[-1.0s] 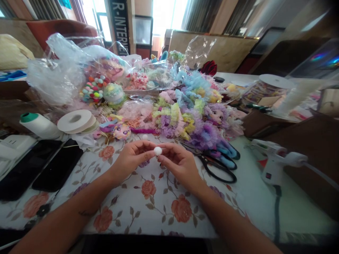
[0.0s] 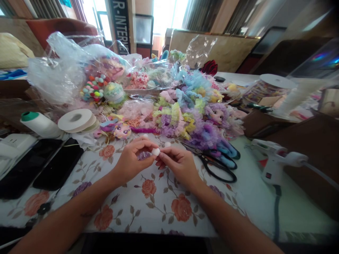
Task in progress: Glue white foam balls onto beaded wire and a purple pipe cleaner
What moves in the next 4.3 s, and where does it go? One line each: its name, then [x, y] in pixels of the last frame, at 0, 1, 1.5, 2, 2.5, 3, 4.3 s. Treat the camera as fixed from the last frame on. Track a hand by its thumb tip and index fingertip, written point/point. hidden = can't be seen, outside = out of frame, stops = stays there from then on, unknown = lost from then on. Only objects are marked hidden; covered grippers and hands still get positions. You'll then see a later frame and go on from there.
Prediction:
right hand: [157, 153]/[156, 154] [159, 151]/[160, 147] [156, 155]/[157, 151] [156, 155]/[156, 153] [155, 155]/[157, 155] [156, 154]/[157, 153] [155, 155]/[154, 154]

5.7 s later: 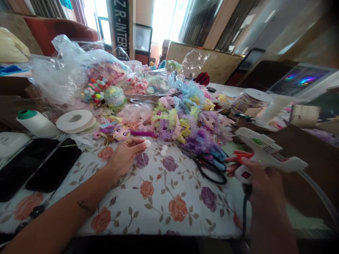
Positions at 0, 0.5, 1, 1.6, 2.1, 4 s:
white hot glue gun: [263, 154] [182, 167] [181, 168] [181, 168] [181, 168] hidden
left hand: [148, 143]/[144, 141] [147, 143]/[143, 141] [150, 145]/[146, 144] [150, 145]/[147, 144] [150, 146]/[146, 144] [142, 139]/[137, 137]
right hand: [236, 159]/[235, 158] [170, 176]/[167, 177] [170, 175]/[172, 185] [169, 177]/[173, 189] [170, 176]/[174, 189] unknown

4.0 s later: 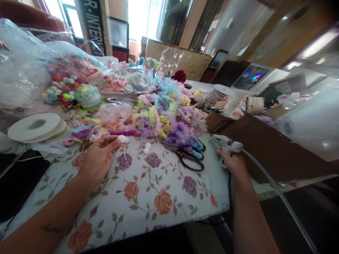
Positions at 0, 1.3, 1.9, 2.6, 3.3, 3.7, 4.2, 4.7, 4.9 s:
white foam ball: [123, 139] [122, 140] [130, 145] [131, 146] [132, 147] stops
left hand: [121, 139]/[116, 137] [123, 139]/[118, 138] [131, 145]/[126, 143] [133, 147]/[129, 145] [134, 148]/[130, 148] [134, 149]/[130, 148] [135, 149]/[131, 149] [135, 149]/[132, 146] [135, 150]/[133, 146]

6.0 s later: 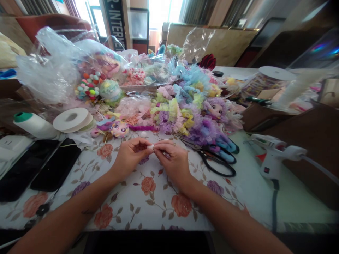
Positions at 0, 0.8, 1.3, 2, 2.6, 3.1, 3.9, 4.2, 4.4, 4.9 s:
right hand: [156, 148]/[153, 150] [155, 147]/[155, 144] [156, 148]/[154, 148] [154, 146]/[154, 144] [155, 148]/[155, 151] [154, 147]/[155, 145] [154, 146]/[154, 147] [154, 145]/[154, 144] [154, 147]/[154, 147] [155, 145]/[155, 142]

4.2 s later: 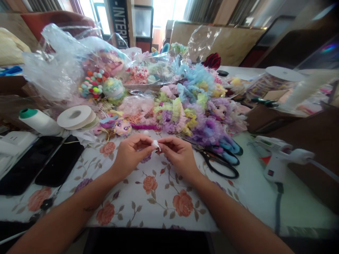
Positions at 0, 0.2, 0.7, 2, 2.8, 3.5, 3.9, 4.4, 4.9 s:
white foam ball: [155, 144] [156, 145] [156, 144] [156, 148] [155, 146] [154, 148] [150, 140] [176, 132] [156, 151]
left hand: [155, 147]/[155, 143] [153, 147]/[155, 146] [156, 148]/[156, 141] [156, 149]/[157, 147] [156, 148]/[156, 146] [155, 148]/[157, 146] [153, 145]/[152, 137] [127, 122]/[125, 114] [144, 136]/[151, 135]
right hand: [157, 145]/[157, 144] [157, 146]/[157, 146] [158, 145]/[158, 141] [157, 146]/[154, 147] [156, 146]/[159, 145] [155, 149]/[156, 146] [156, 147]/[157, 139] [181, 127]/[182, 126] [160, 146]/[158, 146]

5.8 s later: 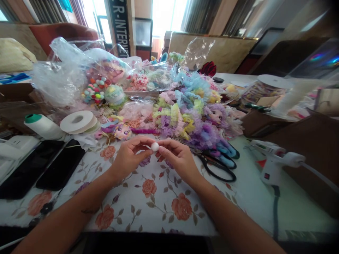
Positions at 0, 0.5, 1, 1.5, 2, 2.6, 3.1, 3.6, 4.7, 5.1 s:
white hot glue gun: [275, 157] [275, 157] [275, 157] [275, 157] [275, 157] [275, 157] [275, 157] [275, 157] [296, 160] [187, 158]
white foam ball: [155, 147] [156, 146] [154, 149] [155, 150] [154, 151] [154, 151] [154, 151] [154, 151] [146, 141] [143, 138]
left hand: [154, 150]/[154, 143] [154, 148]/[156, 144] [154, 151]/[154, 147] [157, 152]/[156, 149] [156, 151]/[156, 150] [155, 152]/[156, 149] [157, 153]/[157, 149] [156, 152]/[154, 151] [146, 141]/[142, 139] [144, 138]/[140, 138]
right hand: [158, 147]/[155, 145] [156, 150]/[158, 146] [153, 152]/[155, 149] [153, 151]/[156, 151] [153, 151]/[156, 152] [153, 151]/[155, 151] [153, 152]/[156, 151] [154, 152]/[156, 152] [261, 156]/[266, 160] [173, 167]/[171, 164]

